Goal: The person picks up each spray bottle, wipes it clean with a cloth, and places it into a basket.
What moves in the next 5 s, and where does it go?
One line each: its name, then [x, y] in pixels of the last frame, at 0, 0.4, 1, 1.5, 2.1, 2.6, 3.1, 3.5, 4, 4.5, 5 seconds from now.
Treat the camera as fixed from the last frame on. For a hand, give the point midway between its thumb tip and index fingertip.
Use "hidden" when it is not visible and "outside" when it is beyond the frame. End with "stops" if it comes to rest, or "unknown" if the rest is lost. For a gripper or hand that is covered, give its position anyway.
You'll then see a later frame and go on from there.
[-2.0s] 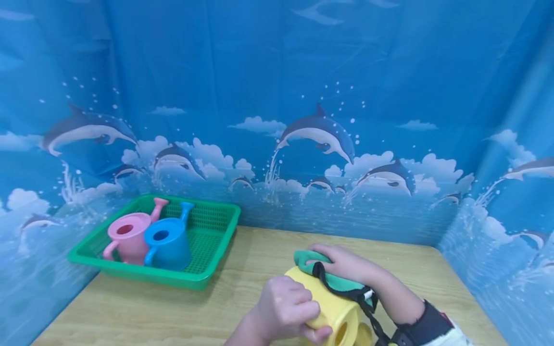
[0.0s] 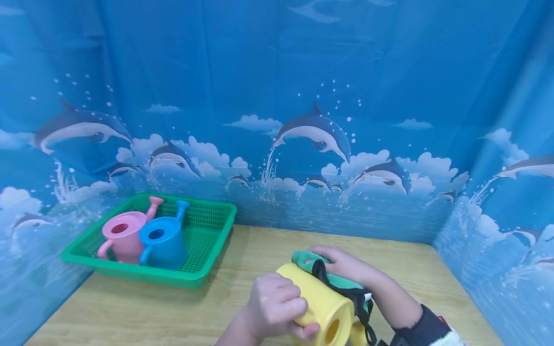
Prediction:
yellow toy watering can: [320, 306] [302, 297] [292, 294] [305, 301] [310, 299] [290, 281] [271, 257] [257, 247] [228, 233] [196, 227] [189, 229]
green cloth with black trim: [333, 279] [351, 290] [366, 324] [371, 326] [357, 305] [362, 293] [364, 293] [367, 293] [369, 293] [371, 292] [375, 295]
left hand: [301, 322] [286, 308] [279, 298] [285, 306] [289, 309] [260, 275] [236, 256] [222, 243] [193, 233] [163, 232] [161, 231]
right hand: [301, 260] [311, 275] [328, 312] [323, 306] [314, 281] [332, 265] [342, 264] [346, 265] [349, 266] [351, 264] [356, 265]

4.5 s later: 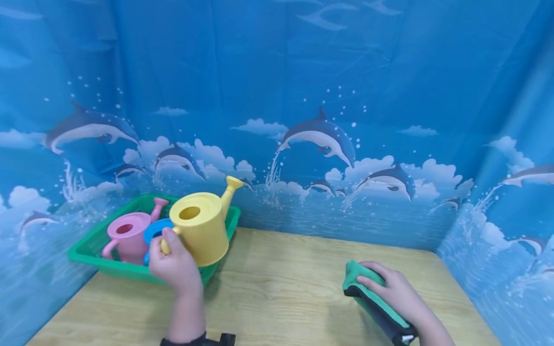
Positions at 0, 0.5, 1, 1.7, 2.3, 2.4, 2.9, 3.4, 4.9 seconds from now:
yellow toy watering can: [200, 229] [193, 230] [193, 233] [199, 233] [200, 238] [200, 239] [199, 246] stops
green cloth with black trim: [375, 299] [379, 301] [381, 303] [389, 303] [393, 304] [393, 303] [391, 301] [389, 302] [416, 294]
left hand: [168, 233] [166, 232] [171, 235] [176, 232] [175, 240] [176, 241] [176, 255] [175, 258] [258, 234]
right hand: [355, 270] [359, 270] [362, 272] [370, 273] [374, 273] [374, 273] [373, 272] [369, 272] [414, 264]

